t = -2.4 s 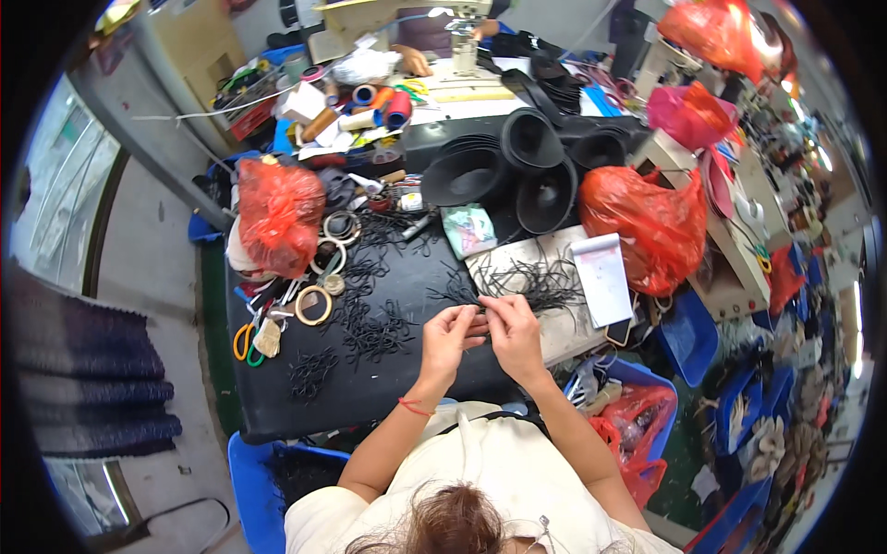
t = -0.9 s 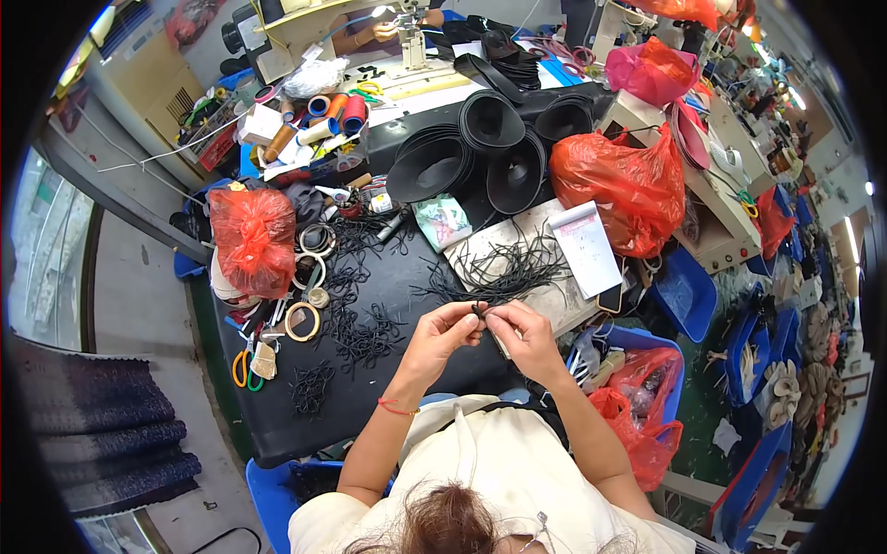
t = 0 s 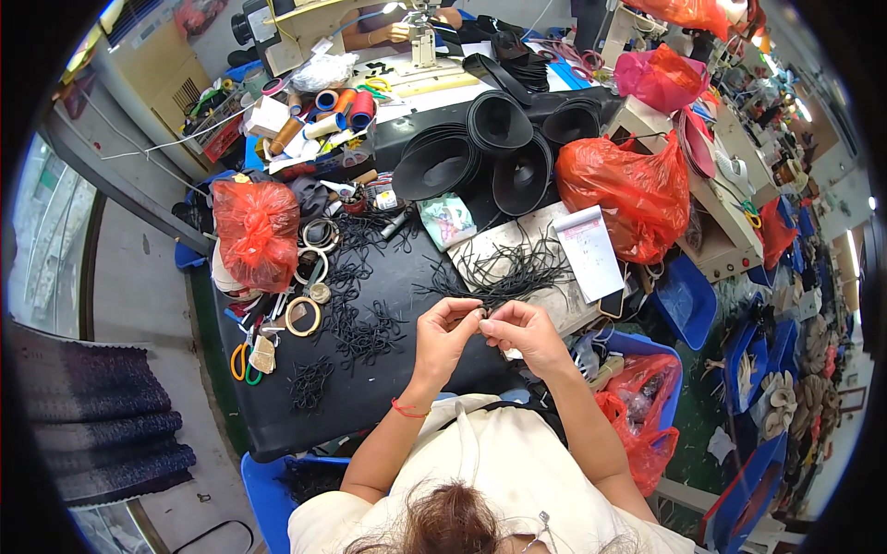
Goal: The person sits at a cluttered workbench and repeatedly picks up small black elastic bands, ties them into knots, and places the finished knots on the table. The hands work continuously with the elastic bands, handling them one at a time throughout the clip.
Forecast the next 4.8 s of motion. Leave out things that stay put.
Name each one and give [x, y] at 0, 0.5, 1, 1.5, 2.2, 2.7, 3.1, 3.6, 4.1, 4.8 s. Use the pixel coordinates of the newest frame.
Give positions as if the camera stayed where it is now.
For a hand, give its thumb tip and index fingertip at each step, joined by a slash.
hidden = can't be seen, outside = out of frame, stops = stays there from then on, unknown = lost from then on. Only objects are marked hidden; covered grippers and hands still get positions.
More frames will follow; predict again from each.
black elastic band: [484, 314] [492, 331] [499, 328] [494, 330] [496, 320] [498, 329] [502, 307] [495, 305] [496, 313] [487, 305]
left hand: [478, 311]/[478, 304] [489, 334]/[488, 324] [501, 341]/[498, 336] [497, 338]/[494, 335] [492, 321]/[494, 325] [499, 335]/[505, 337] [503, 325]/[496, 300] [493, 305]/[506, 306] [489, 312]/[498, 314] [484, 311]/[487, 315]
right hand: [489, 320]/[491, 323] [494, 315]/[491, 313] [506, 303]/[505, 309] [504, 311]/[507, 330] [504, 326]/[498, 322] [506, 307]/[507, 325] [515, 285]/[510, 304] [504, 287]/[491, 283] [503, 279]/[492, 292] [499, 312]/[490, 305]

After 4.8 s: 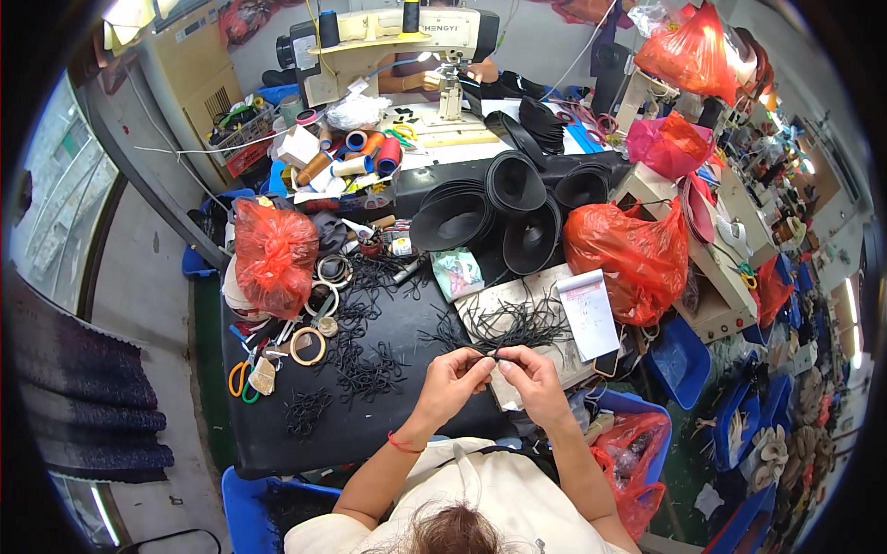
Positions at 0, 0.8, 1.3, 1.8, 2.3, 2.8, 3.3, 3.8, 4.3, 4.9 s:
black elastic band: [492, 356] [444, 382] hidden hidden hidden hidden hidden hidden hidden hidden
black elastic band: hidden hidden hidden [479, 363] [476, 359] [472, 361] [484, 383] [475, 364] [476, 366] [486, 380]
left hand: [489, 361]/[491, 365] [444, 389]/[444, 388] [424, 362]/[417, 348] [466, 376]/[467, 370] [473, 362]/[480, 366] [457, 354]/[464, 355] [471, 387]/[476, 381] [469, 369]/[476, 363] [471, 367]/[470, 360] [479, 389]/[470, 366]
right hand: [503, 363]/[495, 356] [486, 383]/[488, 388] [480, 348]/[481, 348] [497, 354]/[498, 349] [489, 360]/[484, 354] [487, 369]/[487, 362] [494, 371]/[493, 365] [483, 385]/[474, 377] [480, 370]/[484, 374] [490, 359]/[484, 362]

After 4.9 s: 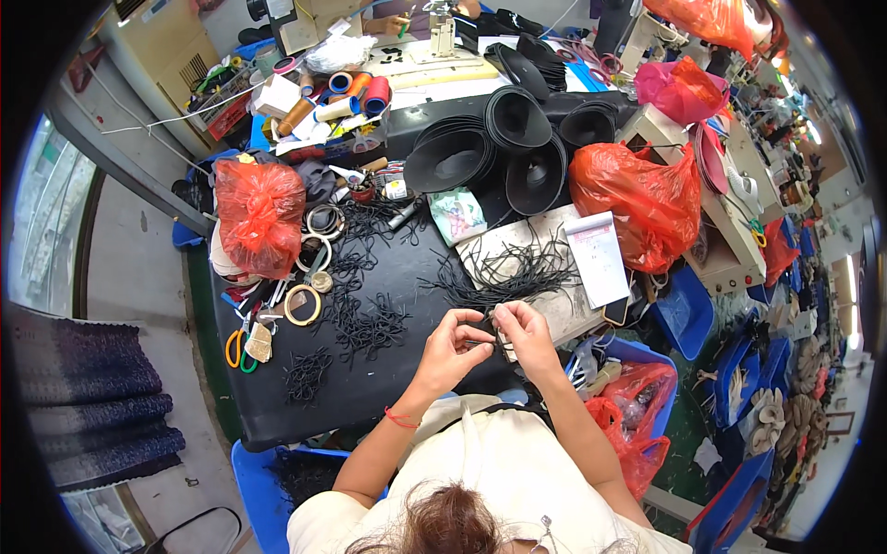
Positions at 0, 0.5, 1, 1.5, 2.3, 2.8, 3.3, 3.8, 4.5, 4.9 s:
black elastic band: [495, 334] [496, 331] [501, 337] [498, 330] [482, 312] [496, 328] [493, 323] [494, 315] [501, 319] [461, 318]
left hand: [487, 344]/[477, 318] [491, 343]/[488, 325] [498, 344]/[503, 347] [496, 339]/[500, 338] [482, 313]/[490, 307] [491, 317]/[502, 327] [485, 316]/[495, 321] [497, 323]/[499, 321] [495, 325]/[495, 327] [460, 327]/[464, 321]
right hand: [498, 311]/[492, 314] [500, 313]/[496, 320] [506, 307]/[502, 316] [508, 307]/[503, 321] [498, 326]/[494, 320] [509, 304]/[496, 312] [524, 291]/[509, 300] [511, 318]/[506, 314] [507, 315]/[497, 312] [463, 309]/[468, 314]

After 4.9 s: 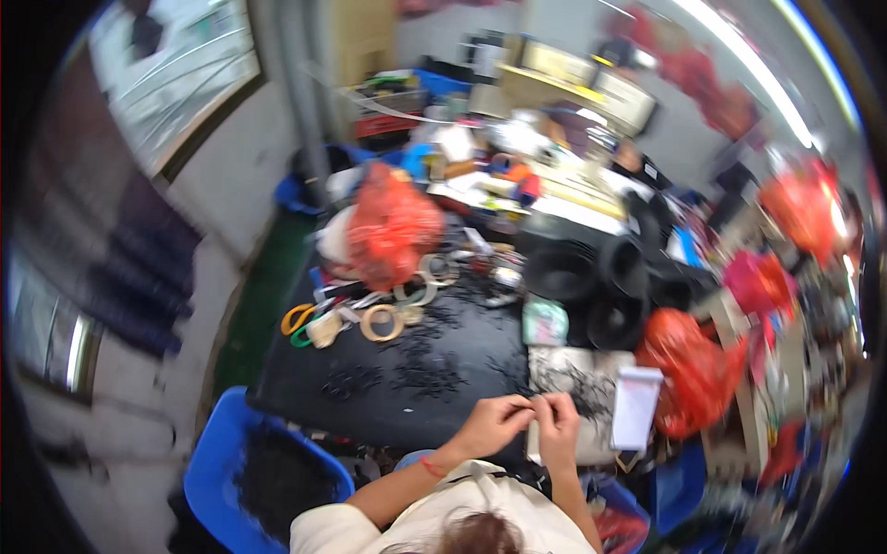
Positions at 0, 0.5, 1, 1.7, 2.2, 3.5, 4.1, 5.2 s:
black elastic band: [532, 404] [447, 369] [479, 376] [493, 407] [515, 421] hidden hidden hidden
black elastic band: hidden hidden hidden hidden hidden hidden [569, 412] [549, 412]
left hand: [530, 411]/[533, 408] [440, 373]/[447, 384] [471, 384]/[469, 385] [481, 402]/[486, 413] [505, 414]/[504, 420] [546, 396]/[558, 380] [544, 418]/[546, 423] [536, 414]/[534, 417]
right hand: [538, 399]/[537, 404] [446, 361]/[451, 374] [489, 362]/[491, 380] [524, 395]/[498, 402] [543, 415]/[514, 422] [574, 399]/[573, 392] [587, 413]/[591, 409] [564, 423]/[566, 418]

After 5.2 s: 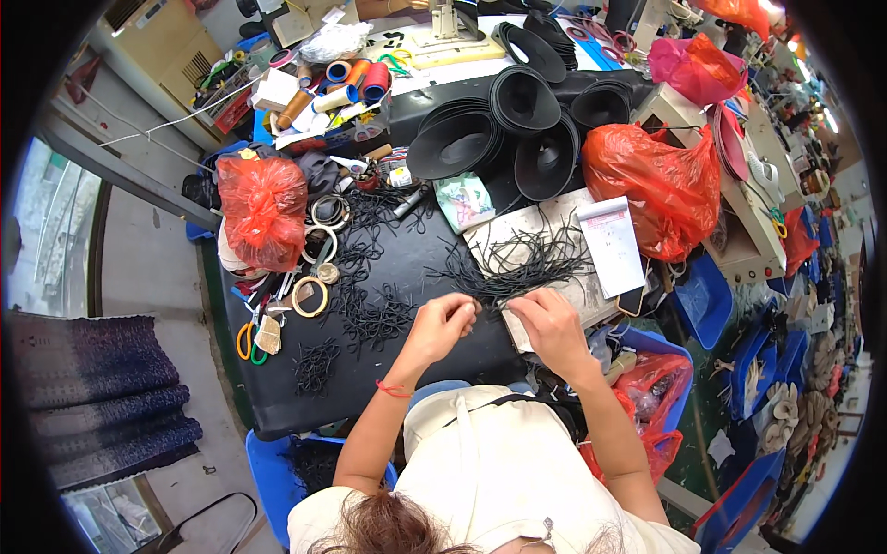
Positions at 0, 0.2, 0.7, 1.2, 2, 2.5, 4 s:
black elastic band: [492, 306] [500, 311] [484, 302] [493, 309] [502, 323] [497, 308] [494, 306]
left hand: [480, 314]/[483, 316] [489, 330]/[496, 328] [477, 304]/[482, 297] [490, 312]/[489, 308] [499, 331]/[501, 330] [495, 316]/[498, 316] [492, 307]/[501, 308]
right hand: [515, 312]/[512, 306] [514, 306]/[513, 300] [496, 320]/[486, 313] [495, 303]/[500, 309] [509, 297]/[508, 315] [512, 307]/[509, 309] [524, 283]/[508, 292]

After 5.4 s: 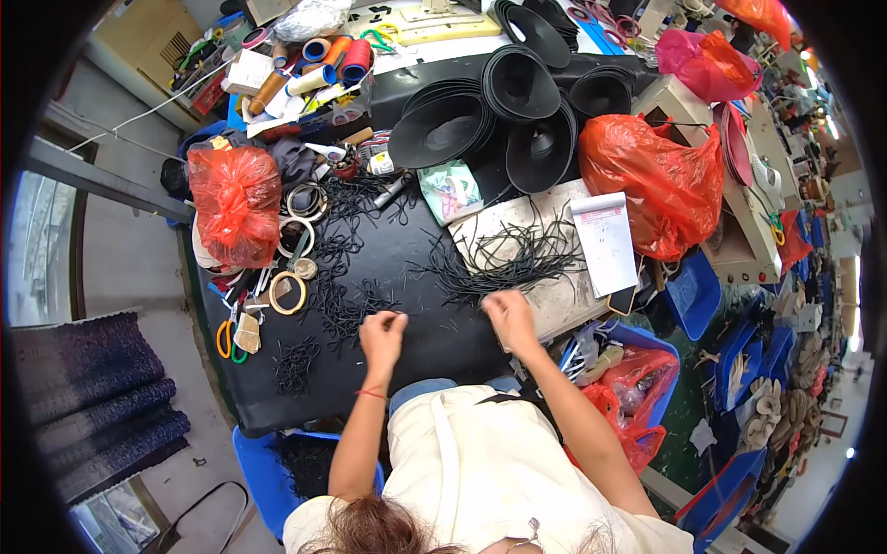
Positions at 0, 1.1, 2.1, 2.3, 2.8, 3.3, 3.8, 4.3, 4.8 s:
black elastic band: hidden [479, 304] [473, 306] [472, 312] [477, 316] [474, 321] [463, 317] [489, 337] [495, 334]
left hand: [406, 318]/[398, 317] [469, 309]/[479, 309] [464, 305]/[474, 308] [469, 315]/[476, 315] [469, 324]/[478, 310] [465, 319]/[471, 309] [473, 331]/[459, 303] [485, 343]/[487, 339] [488, 343]/[492, 344]
right hand: [486, 306]/[487, 301] [493, 306]/[491, 295] [488, 314]/[487, 307] [490, 322]/[487, 314] [495, 327]/[490, 318] [482, 335]/[478, 332] [476, 320]/[484, 311] [498, 312]/[493, 322] [501, 302]/[499, 317]

